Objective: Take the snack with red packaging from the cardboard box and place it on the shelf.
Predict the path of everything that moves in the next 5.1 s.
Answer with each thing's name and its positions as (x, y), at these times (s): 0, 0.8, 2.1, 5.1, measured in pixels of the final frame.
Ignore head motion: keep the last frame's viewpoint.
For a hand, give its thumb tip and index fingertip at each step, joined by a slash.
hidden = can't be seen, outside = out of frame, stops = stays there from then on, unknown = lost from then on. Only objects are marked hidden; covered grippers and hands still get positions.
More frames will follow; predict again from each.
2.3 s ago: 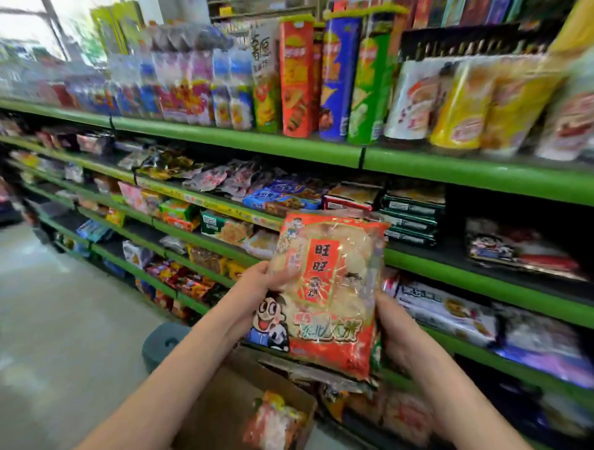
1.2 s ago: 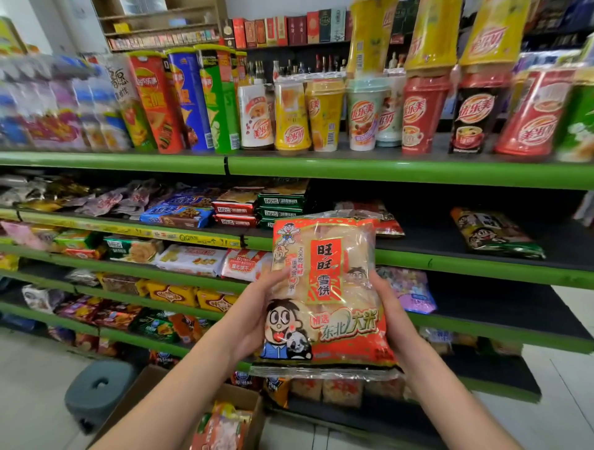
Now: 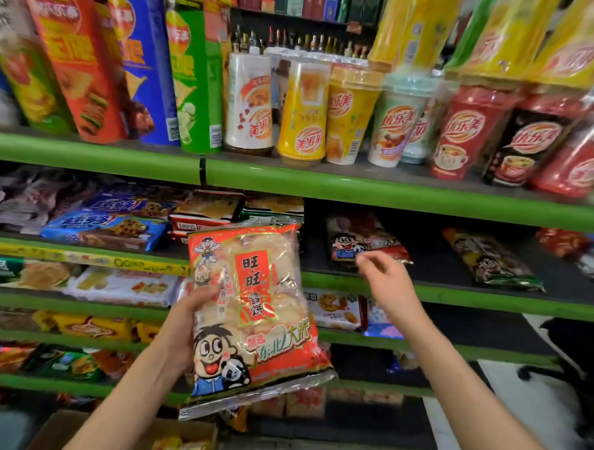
red rice cracker bag: (252, 314) (283, 310) (323, 324) hidden
red rice cracker bag: (365, 238) (369, 237) (405, 304) hidden
left hand: (223, 292)/(231, 287) (268, 293)/(265, 287) (300, 316)/(305, 308) unknown
right hand: (357, 257)/(353, 261) (379, 238)/(377, 234) (446, 290)/(428, 294) unknown

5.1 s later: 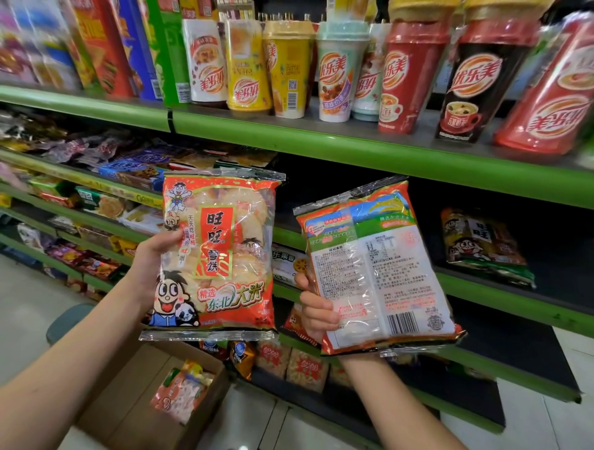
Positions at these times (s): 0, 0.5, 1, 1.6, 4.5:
red rice cracker bag: hidden hidden (193, 257) (165, 260) hidden
red rice cracker bag: hidden hidden (278, 266) (327, 211) (316, 191)

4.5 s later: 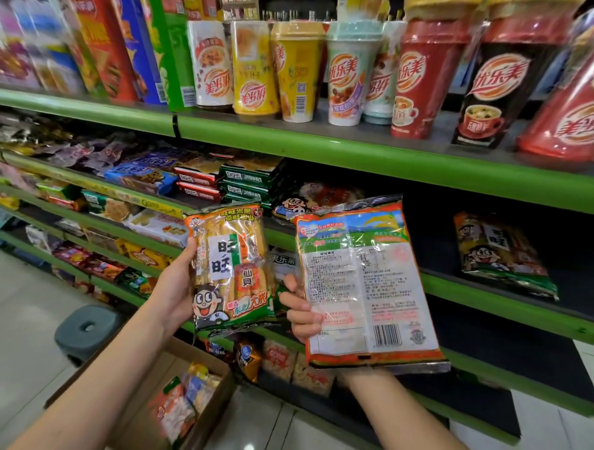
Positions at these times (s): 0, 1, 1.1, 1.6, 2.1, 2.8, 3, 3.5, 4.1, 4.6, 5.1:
red rice cracker bag: hidden hidden hidden (389, 230) (394, 223) (401, 224) (400, 223) (406, 218) stops
green and orange senbei bag: hidden hidden hidden (244, 267) (244, 269) (268, 257) (276, 253) (326, 255) (403, 291) (425, 281) (435, 301)
green and orange senbei bag: (501, 252) (501, 252) (501, 252) (501, 252) (501, 252) (501, 252) (501, 252) (501, 252) (501, 252) (496, 246) (558, 257)

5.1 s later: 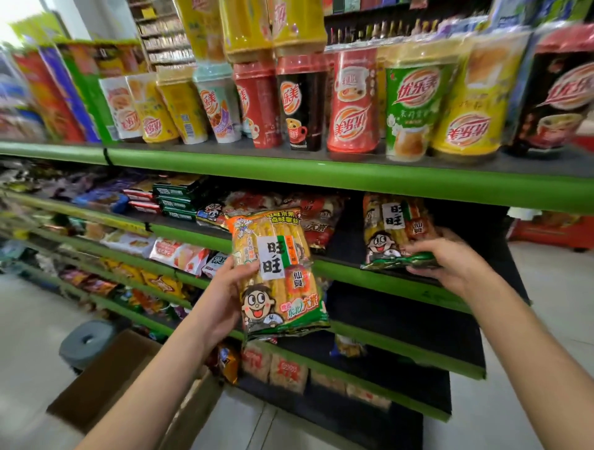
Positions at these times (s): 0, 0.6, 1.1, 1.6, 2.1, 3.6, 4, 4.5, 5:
green and orange senbei bag: (276, 273) (296, 274) (292, 279) (289, 284) (283, 287) (280, 284) (301, 282) (288, 280) (291, 281)
green and orange senbei bag: hidden hidden hidden hidden hidden hidden (358, 271) (373, 280) (377, 285)
green and orange senbei bag: (397, 232) (396, 282) (383, 288) (378, 295) (373, 298) (361, 231) (389, 227) stops
left hand: (263, 269)/(264, 255) (278, 281)/(285, 258) (273, 286)/(283, 264) (268, 291)/(277, 266) (264, 296)/(273, 269) (266, 285)/(269, 266) (285, 281)/(292, 266) (274, 274)/(275, 257) (273, 274)/(277, 257)
right hand: (400, 250)/(412, 233) (405, 329)/(406, 283) (387, 322)/(390, 290) (376, 359)/(383, 299) (374, 362)/(380, 301) (361, 248)/(370, 231) (345, 296)/(344, 281) (384, 315)/(392, 275) (379, 335)/(391, 283)

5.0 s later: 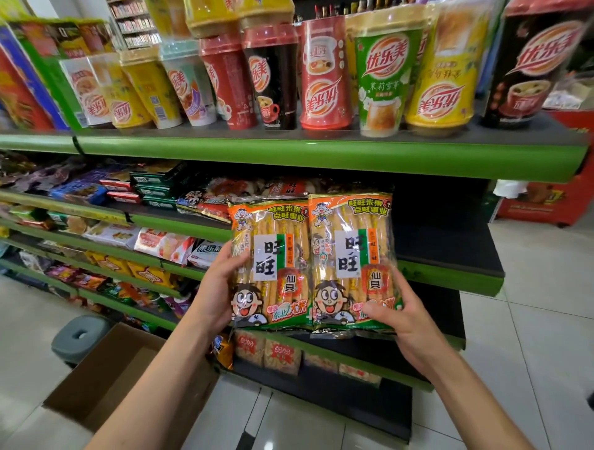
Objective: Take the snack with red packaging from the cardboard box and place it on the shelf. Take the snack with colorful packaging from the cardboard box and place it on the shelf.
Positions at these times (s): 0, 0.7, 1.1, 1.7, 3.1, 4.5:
green and orange senbei bag: (270, 264) (272, 263) (275, 270) (323, 246) (395, 209) hidden
green and orange senbei bag: (353, 263) (355, 263) (415, 220) (429, 218) (445, 208) hidden
left hand: (251, 257)/(256, 240) (253, 255)/(258, 240) (256, 260)/(264, 244) (305, 227)/(312, 225) (389, 208)/(376, 191) (116, 393)/(122, 397)
right hand: (355, 311)/(368, 261) (359, 308)/(372, 262) (422, 232)/(432, 218) (420, 236)/(429, 221) (418, 224)/(431, 205) (150, 367)/(153, 368)

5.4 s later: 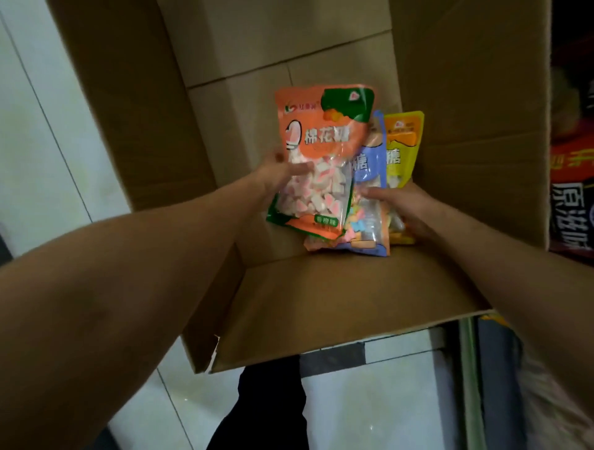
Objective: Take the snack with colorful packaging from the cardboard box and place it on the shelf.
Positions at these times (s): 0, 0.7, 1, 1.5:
bunch of colorful marshmallow bags: (342, 172) (346, 189) hidden hidden
left hand: (314, 169)/(299, 163) (268, 167)/(279, 171) unknown
right hand: (355, 194)/(361, 185) (392, 215)/(393, 184) unknown

